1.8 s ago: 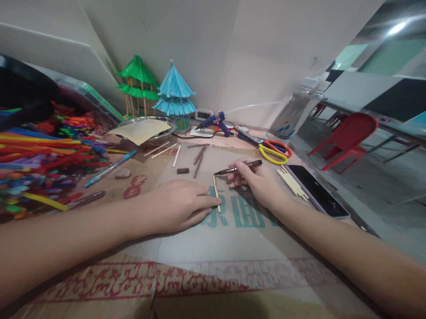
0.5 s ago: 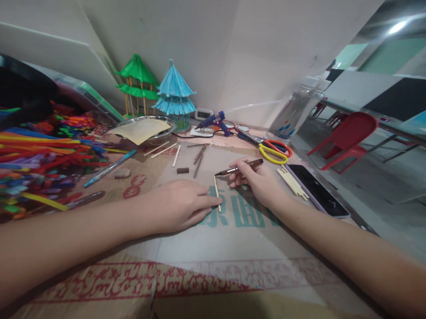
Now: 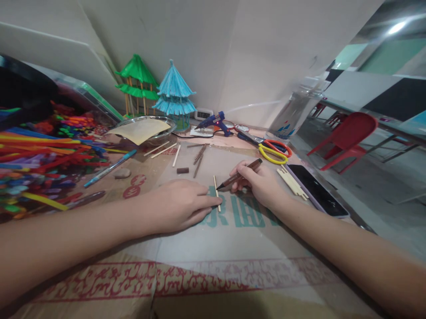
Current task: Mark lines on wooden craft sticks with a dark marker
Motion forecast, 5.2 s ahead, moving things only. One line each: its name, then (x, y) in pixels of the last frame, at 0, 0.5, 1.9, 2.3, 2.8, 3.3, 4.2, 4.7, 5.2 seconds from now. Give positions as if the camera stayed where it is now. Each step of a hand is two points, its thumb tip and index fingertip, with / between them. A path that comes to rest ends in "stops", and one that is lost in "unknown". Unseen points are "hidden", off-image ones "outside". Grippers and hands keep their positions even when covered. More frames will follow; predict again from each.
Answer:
right hand: (235, 167)/(232, 177) (234, 161)/(231, 167) (235, 160)/(232, 168) (235, 161)/(231, 168) (235, 163)/(231, 171) (235, 162)/(231, 171) (233, 169)/(231, 179) (233, 165)/(229, 174) (233, 167)/(231, 177)

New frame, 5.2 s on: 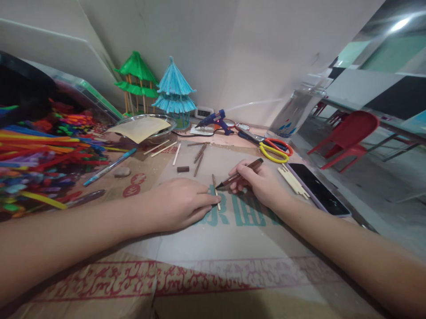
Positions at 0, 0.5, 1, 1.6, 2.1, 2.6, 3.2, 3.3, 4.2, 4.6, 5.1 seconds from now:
right hand: (233, 166)/(232, 176) (233, 166)/(231, 177) (234, 164)/(231, 174) (233, 165)/(227, 168) (230, 173)/(231, 178) (229, 175)/(230, 181) (228, 173)/(230, 179) (229, 169)/(229, 176) (229, 167)/(228, 170) (229, 170)/(229, 175) (229, 166)/(226, 168)

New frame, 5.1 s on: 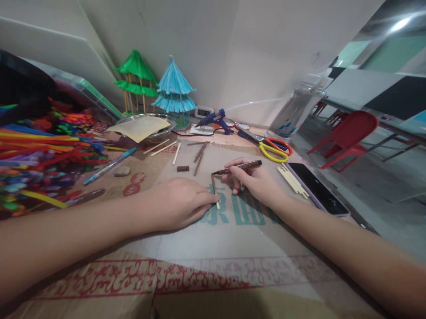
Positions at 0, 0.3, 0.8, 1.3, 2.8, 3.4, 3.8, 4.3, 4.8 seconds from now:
brown marker pen: (236, 168) (237, 168) (236, 168) (237, 172) (237, 175) (237, 172) (238, 178) stops
right hand: (229, 165)/(226, 168) (229, 165)/(225, 167) (228, 167)/(224, 168) (228, 169)/(227, 174) (227, 173)/(227, 178) (228, 169)/(227, 175) (228, 175)/(228, 181) stops

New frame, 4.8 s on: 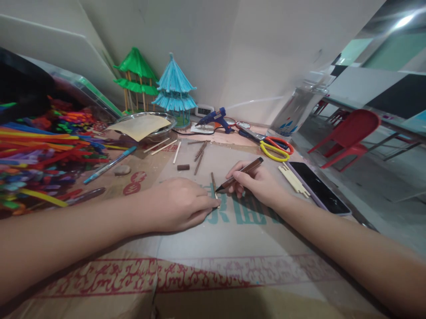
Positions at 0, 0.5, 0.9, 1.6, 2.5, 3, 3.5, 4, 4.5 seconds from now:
right hand: (228, 174)/(229, 180) (227, 170)/(228, 174) (227, 173)/(227, 179) (227, 171)/(226, 175) (227, 176)/(228, 182) (227, 177)/(228, 183) (228, 176)/(227, 182) (227, 171)/(225, 175) (232, 165)/(227, 167)

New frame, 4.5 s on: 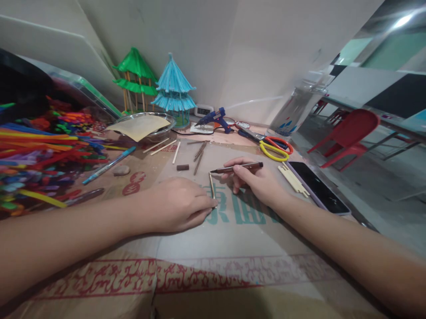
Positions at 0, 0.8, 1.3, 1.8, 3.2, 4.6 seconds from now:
right hand: (231, 165)/(226, 167) (231, 163)/(229, 165) (230, 164)/(232, 169) (230, 163)/(226, 165) (230, 168)/(229, 174) (229, 171)/(229, 179)

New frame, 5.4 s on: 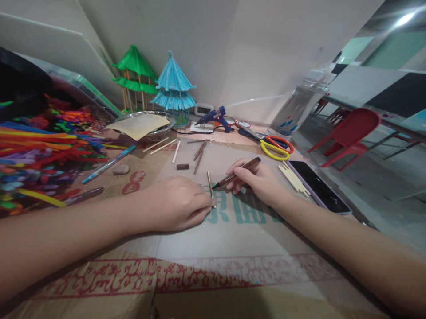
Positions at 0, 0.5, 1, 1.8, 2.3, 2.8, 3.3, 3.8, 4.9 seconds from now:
brown marker pen: (236, 174) (236, 177) (235, 170) (238, 166) (237, 168) (236, 168) (236, 165) (236, 166) (235, 169)
right hand: (230, 167)/(229, 175) (229, 170)/(229, 179) (230, 165)/(226, 170) (234, 161)/(228, 165) (233, 163)/(228, 168) (231, 163)/(227, 167) (231, 161)/(225, 163) (231, 161)/(224, 165) (231, 163)/(225, 168)

